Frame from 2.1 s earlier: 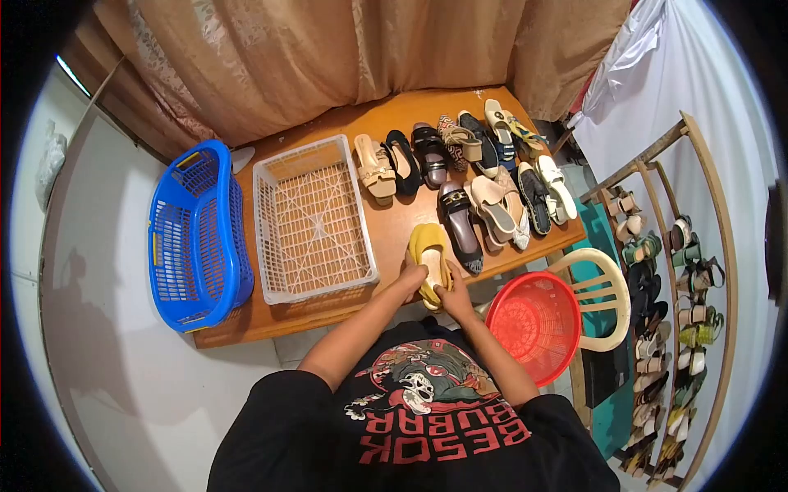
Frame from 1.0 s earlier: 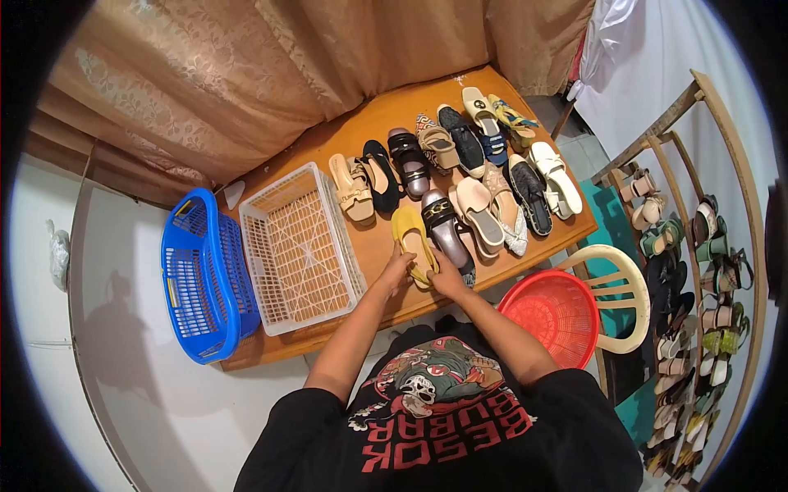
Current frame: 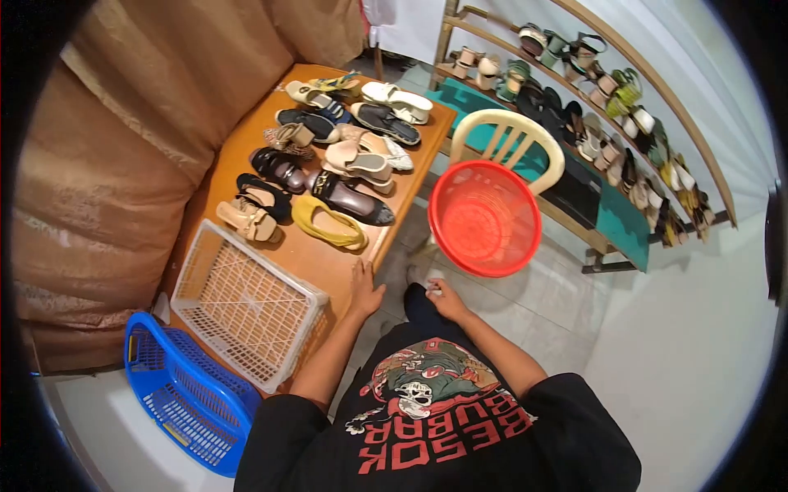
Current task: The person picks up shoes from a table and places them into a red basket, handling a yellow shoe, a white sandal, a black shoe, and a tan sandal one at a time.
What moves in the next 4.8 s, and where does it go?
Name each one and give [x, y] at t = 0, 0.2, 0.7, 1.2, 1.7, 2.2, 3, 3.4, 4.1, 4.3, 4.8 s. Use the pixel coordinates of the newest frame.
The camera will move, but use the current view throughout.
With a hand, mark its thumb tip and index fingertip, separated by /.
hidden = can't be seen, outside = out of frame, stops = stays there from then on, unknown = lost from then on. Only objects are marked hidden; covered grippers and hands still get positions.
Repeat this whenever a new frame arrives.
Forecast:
white slide sandals: [396, 101] [396, 101] [396, 101] [396, 101] [396, 101] [396, 101] [395, 96] [413, 90] [477, 114] [496, 138] [506, 202]
left hand: [383, 286]/[368, 261] [390, 291]/[373, 268] [430, 305]/[427, 294] [471, 261]/[464, 254] [461, 247]/[454, 242] [420, 112]/[410, 116] [399, 97]/[386, 110] [410, 87]/[418, 86] [476, 110]/[474, 109] [498, 135]/[491, 131] [504, 195]/[502, 191]
right hand: [428, 292]/[431, 282] [443, 308]/[441, 297] [473, 290]/[468, 282] [500, 267]/[496, 262] [473, 253]/[467, 250] [457, 133]/[454, 134] [423, 108]/[426, 110] [428, 107]/[437, 102] [494, 131]/[496, 133] [515, 154]/[512, 158] [521, 225]/[521, 215]

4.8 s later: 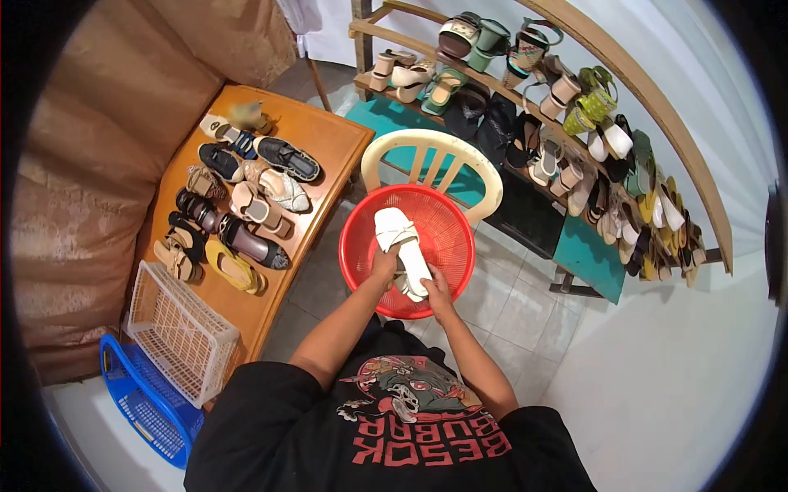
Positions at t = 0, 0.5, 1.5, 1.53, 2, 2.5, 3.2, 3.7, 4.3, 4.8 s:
white slide sandals: [403, 251] [390, 248] [414, 235] [414, 236] [412, 242] [414, 235] [416, 241] [410, 244] stops
left hand: [399, 244]/[401, 237] [385, 239]/[387, 238] [410, 226]/[414, 226] [410, 227]/[415, 227] [414, 237]/[410, 235] [411, 232]/[412, 230] [410, 233]/[412, 237] [392, 231]/[402, 232] [393, 234]/[400, 238] [370, 245]/[371, 247]
right hand: [421, 278]/[429, 262] [413, 266]/[413, 264] [439, 234]/[441, 235] [439, 235]/[441, 236] [431, 246]/[443, 236] [433, 247]/[441, 238] [439, 249]/[444, 242] [434, 252]/[438, 246] [442, 260]/[444, 250] [440, 276]/[437, 267]

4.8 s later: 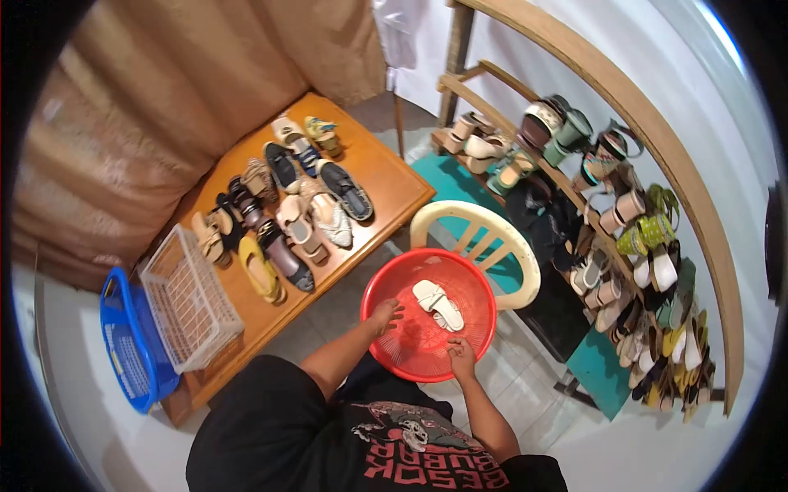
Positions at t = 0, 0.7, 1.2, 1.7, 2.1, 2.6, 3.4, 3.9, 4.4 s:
black shoes with cream trim: [345, 191] [345, 191] [345, 191] [345, 191] [345, 191] [346, 190] [402, 235] [409, 341] [418, 325]
left hand: [395, 300]/[396, 301] [312, 346]/[314, 340] [288, 304]/[293, 296] [311, 240]/[318, 232] [304, 163]/[308, 156] [329, 162]/[328, 157] [393, 206]/[401, 194] [398, 314]/[396, 309] [408, 303]/[400, 299]
right hand: [449, 351]/[449, 343] [382, 348]/[376, 343] [347, 292]/[344, 285] [368, 243]/[370, 231] [357, 216]/[378, 207] [344, 213]/[365, 201] [398, 273]/[412, 262] [427, 359]/[429, 355] [437, 336]/[441, 335]

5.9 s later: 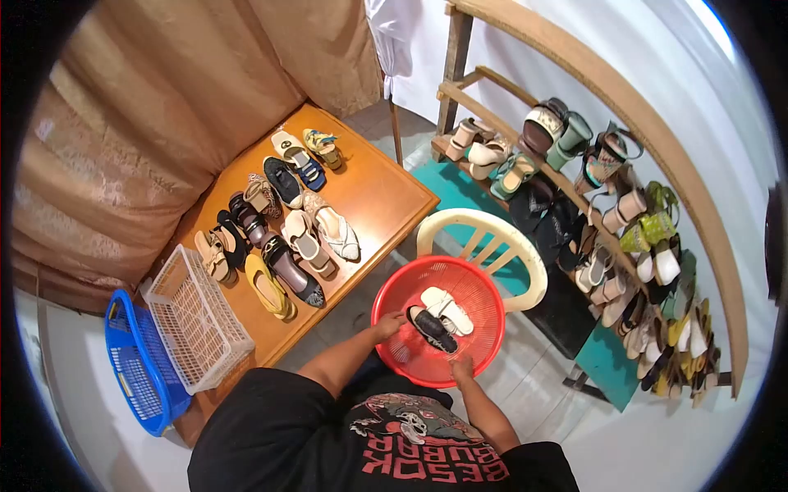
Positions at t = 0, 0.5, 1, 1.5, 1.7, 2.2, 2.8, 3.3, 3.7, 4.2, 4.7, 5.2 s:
beige and white pointed flats: [332, 226] [332, 226] [332, 226] [332, 226] [332, 226] [334, 226] [340, 227] [360, 206] [395, 205] [433, 304] [417, 342] [416, 345]
left hand: [405, 319]/[405, 314] [384, 329]/[384, 323] [334, 257]/[338, 246] [295, 203]/[298, 197] [302, 198]/[302, 191] [315, 192]/[312, 185] [319, 188]/[317, 177] [335, 154]/[340, 157] [372, 155]/[375, 156] [413, 262]/[413, 257] [400, 316]/[401, 310] [406, 322]/[402, 315]
right hand: [452, 359]/[467, 350] [432, 353]/[432, 348] [402, 323]/[401, 317] [379, 266]/[380, 262] [363, 256]/[369, 251] [344, 248]/[349, 246] [355, 251]/[353, 245] [368, 237]/[371, 226] [416, 236]/[416, 226] [467, 334]/[459, 322] [452, 358]/[449, 351] [439, 356]/[448, 351]

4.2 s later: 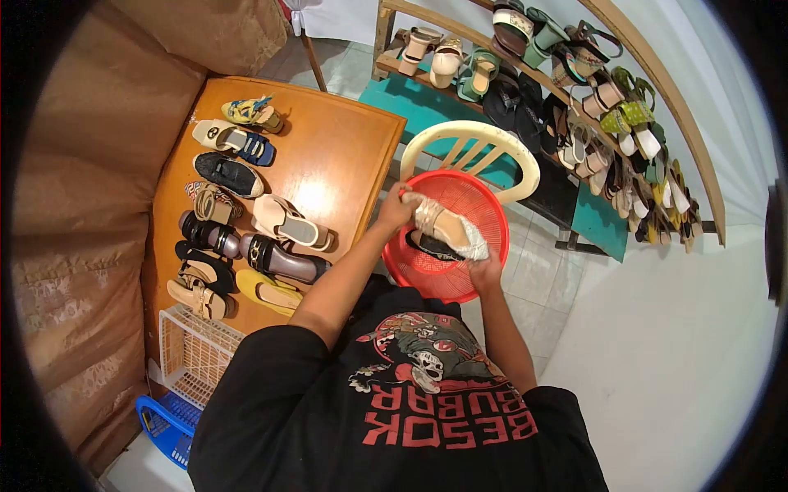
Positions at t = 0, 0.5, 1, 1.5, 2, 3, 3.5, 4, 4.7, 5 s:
beige and white pointed flats: [446, 226] [434, 266] [427, 268] [424, 265] [423, 262] stops
left hand: [420, 197]/[415, 191] [418, 252]/[415, 245] [417, 252]/[408, 247] [425, 252]/[404, 242] [427, 270]/[421, 257] [403, 318]/[394, 308] [378, 272]/[375, 260] [307, 266]/[307, 256] [300, 243]/[291, 242] [317, 241]/[314, 232]
right hand: [492, 243]/[478, 235] [480, 269]/[473, 262] [462, 270]/[466, 262] [452, 270]/[462, 258] [458, 273]/[458, 262] [446, 273]/[443, 270] [413, 257]/[406, 252] [351, 223]/[346, 222] [294, 232]/[293, 224] [309, 227]/[308, 233]

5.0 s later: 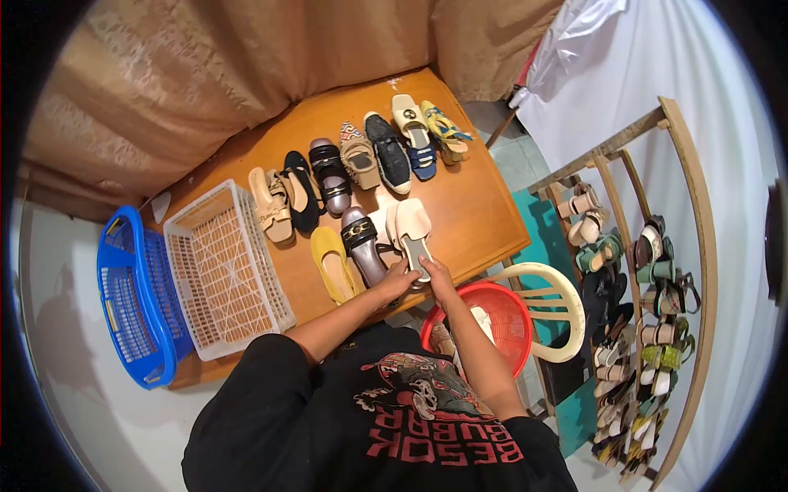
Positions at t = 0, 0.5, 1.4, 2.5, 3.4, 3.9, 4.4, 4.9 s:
cream block-heel sandals: [411, 240] [424, 237] [493, 281] [507, 351] [485, 358] [505, 348] [516, 330] [509, 329]
left hand: [420, 273]/[418, 263] [424, 248]/[428, 253] [471, 302]/[472, 282] [506, 356]/[502, 356] [481, 369]/[480, 367] [508, 356]/[510, 357] [515, 335]/[517, 336] [509, 336]/[510, 338]
right hand: [422, 257]/[414, 259] [437, 262]/[430, 256] [493, 328]/[488, 314] [495, 384]/[496, 366] [480, 389]/[475, 380] [510, 369]/[514, 365] [522, 350]/[530, 347] [516, 353]/[515, 349]

